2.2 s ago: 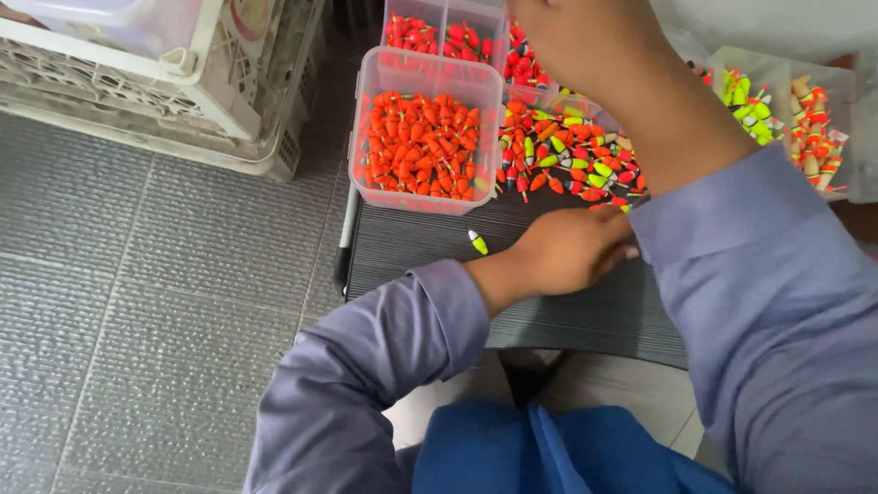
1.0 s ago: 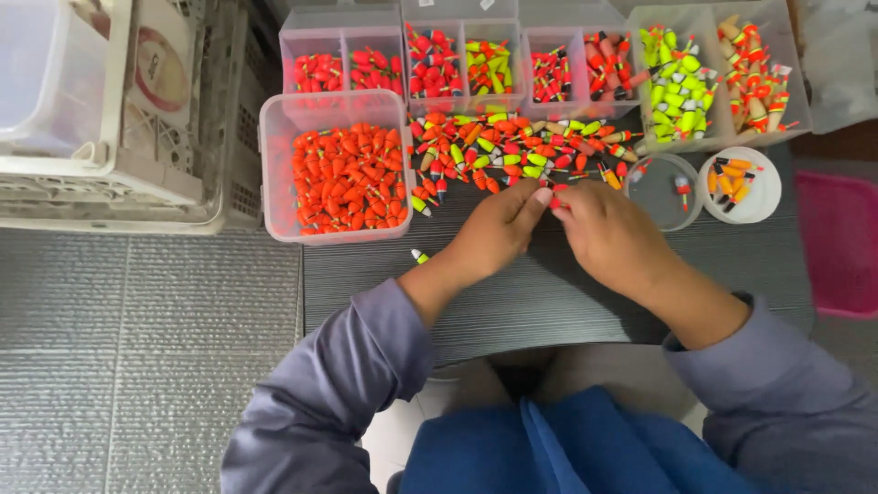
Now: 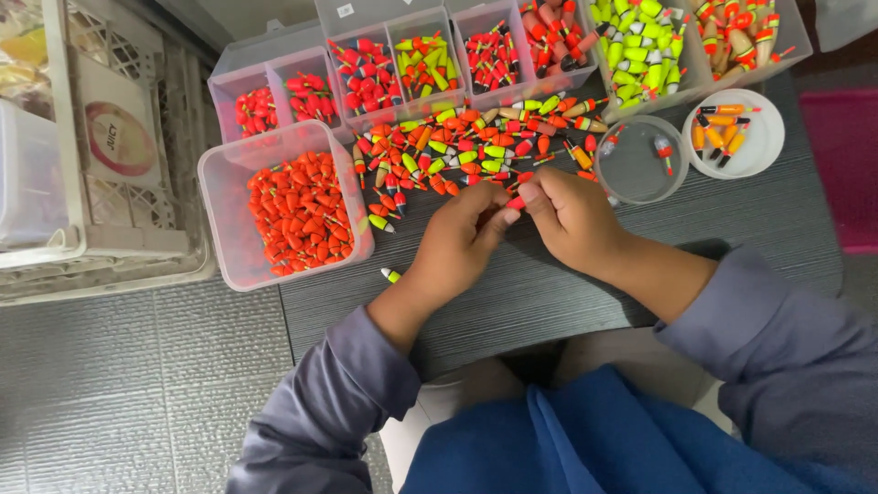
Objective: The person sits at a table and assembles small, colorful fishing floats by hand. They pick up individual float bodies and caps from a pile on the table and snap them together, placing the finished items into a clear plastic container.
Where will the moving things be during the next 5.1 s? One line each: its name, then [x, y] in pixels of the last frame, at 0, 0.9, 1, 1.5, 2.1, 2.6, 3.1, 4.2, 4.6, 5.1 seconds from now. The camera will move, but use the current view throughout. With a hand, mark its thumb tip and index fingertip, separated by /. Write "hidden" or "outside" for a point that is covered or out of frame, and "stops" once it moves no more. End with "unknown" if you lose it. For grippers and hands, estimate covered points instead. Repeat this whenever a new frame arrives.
red fishing float: [516, 203] [514, 206] [512, 203] [515, 204] [514, 200] [511, 202] [511, 202] [501, 199] [480, 164] hidden
left hand: [515, 207]/[512, 202] [509, 202]/[515, 207] [514, 206]/[511, 197] [514, 206]/[512, 199] [513, 206]/[509, 197] [509, 207]/[508, 194] [511, 209]/[507, 195] [485, 195]/[503, 202] [475, 191]/[462, 181] [532, 268]/[523, 261]
right hand: [528, 186]/[532, 205] [523, 190]/[529, 210] [526, 188]/[529, 210] [528, 188]/[532, 211] [528, 188]/[531, 209] [523, 190]/[527, 208] [525, 189]/[528, 209] [511, 189]/[520, 197] [477, 147]/[503, 165] [370, 137]/[387, 140]

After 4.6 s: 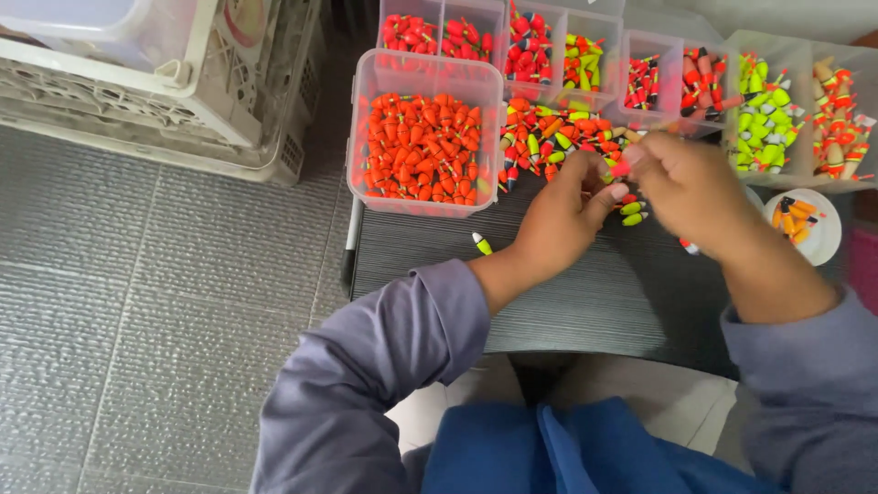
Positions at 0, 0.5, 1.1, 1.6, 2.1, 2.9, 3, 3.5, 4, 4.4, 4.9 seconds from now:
red fishing float with dark base: hidden hidden [627, 173] [646, 240] [660, 254] [670, 253] stops
left hand: [621, 190]/[603, 177] [637, 278]/[627, 270] [654, 277]/[641, 248] [649, 232]/[639, 249] [661, 260]/[661, 247] [664, 252]/[657, 245] [663, 254]/[658, 245] [674, 259]/[673, 247] [675, 257]/[668, 250] [678, 248]/[678, 240] [684, 263]/[686, 245]
right hand: [631, 152]/[639, 177] [546, 103]/[551, 113] [624, 189]/[636, 161] [656, 242]/[651, 243] [679, 244]/[663, 269] [693, 242]/[675, 270] stops

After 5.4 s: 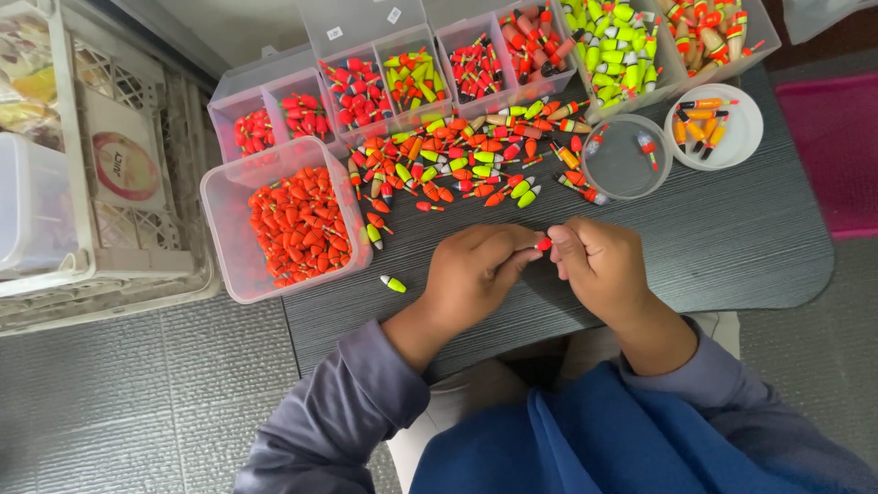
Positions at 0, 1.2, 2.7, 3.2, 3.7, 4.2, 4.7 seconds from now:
slim red fishing float: hidden [416, 210] [535, 255] [536, 254] [534, 257] [534, 255] [515, 244]
left hand: [542, 248]/[534, 243] [521, 326]/[546, 323] [538, 258]/[535, 250] [543, 257]/[539, 246] [537, 258]/[537, 249] [532, 255]/[534, 244] [515, 247]/[521, 230]
right hand: [556, 220]/[556, 260] [422, 220]/[427, 205] [552, 243]/[544, 231] [554, 244]/[545, 233] [553, 245]/[546, 235] [555, 244]/[543, 235] [530, 225]/[508, 209]

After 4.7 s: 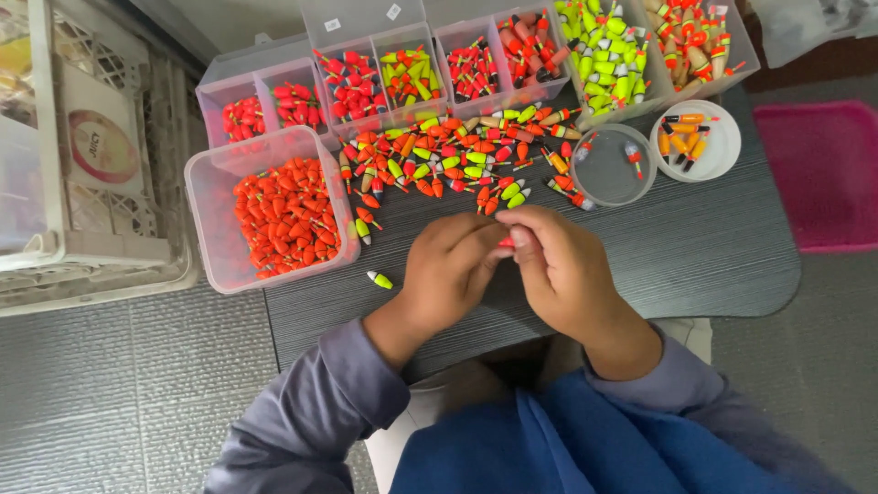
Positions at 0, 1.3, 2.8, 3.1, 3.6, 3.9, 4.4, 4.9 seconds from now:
yellow float with white tip: [380, 280] [380, 280] [378, 281] [414, 257] [425, 214] [432, 189] stops
orange fishing float: hidden hidden hidden hidden hidden [484, 216] [490, 233] [484, 228]
left hand: [507, 246]/[512, 229] [503, 245]/[503, 227] [391, 330]/[388, 286] [483, 317]/[445, 264] [501, 227]/[468, 191] [488, 224]/[494, 222] [493, 231]/[493, 226] [493, 230]/[487, 221]
right hand: [523, 224]/[502, 208] [520, 225]/[497, 208] [547, 229]/[536, 200] [500, 228]/[482, 206] [513, 188]/[513, 177] [503, 221]/[497, 217] [505, 236]/[501, 239] [501, 225]/[498, 235]

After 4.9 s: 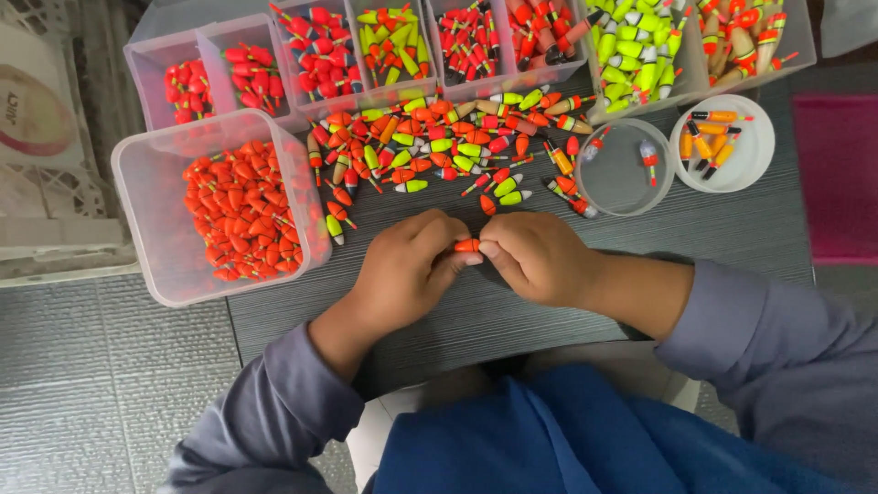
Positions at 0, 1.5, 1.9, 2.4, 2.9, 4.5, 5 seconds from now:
orange fishing float: [466, 246] [474, 287] [483, 294] [481, 286] [481, 289] [474, 249] [193, 79]
left hand: [476, 252]/[469, 240] [483, 297]/[468, 289] [477, 293]/[477, 295] [481, 289]/[479, 283] [484, 300]/[480, 286] [462, 255]/[470, 242] [467, 261]/[470, 239]
right hand: [486, 242]/[483, 250] [486, 285]/[488, 281] [484, 300]/[491, 291] [484, 289]/[488, 283] [485, 291]/[493, 285] [488, 243]/[480, 246] [234, 75]/[268, 96]

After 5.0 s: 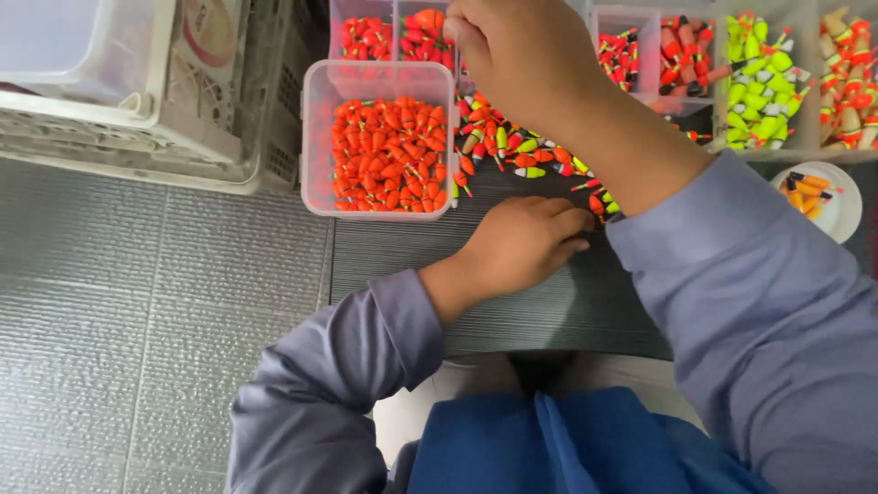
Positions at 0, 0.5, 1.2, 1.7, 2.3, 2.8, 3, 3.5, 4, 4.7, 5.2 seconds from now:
orange fishing float: [431, 21] [378, 78] hidden hidden hidden hidden hidden hidden hidden hidden hidden
left hand: [583, 245]/[591, 225] [583, 250]/[585, 233] [583, 324]/[600, 304] [595, 317]/[604, 302] [568, 188]/[577, 194] [577, 195]/[575, 196] [575, 186]/[579, 215] [573, 185]/[580, 200] [593, 198]/[594, 197] [592, 201]/[587, 203] [592, 200]/[585, 200]
right hand: [462, 27]/[484, 51] [411, 46]/[429, 48] [523, 158]/[524, 147] [473, 175]/[488, 179] [580, 218]/[580, 208] [600, 193]/[587, 202] [593, 206]/[587, 210] [598, 208]/[591, 212] [604, 207]/[596, 211] stops

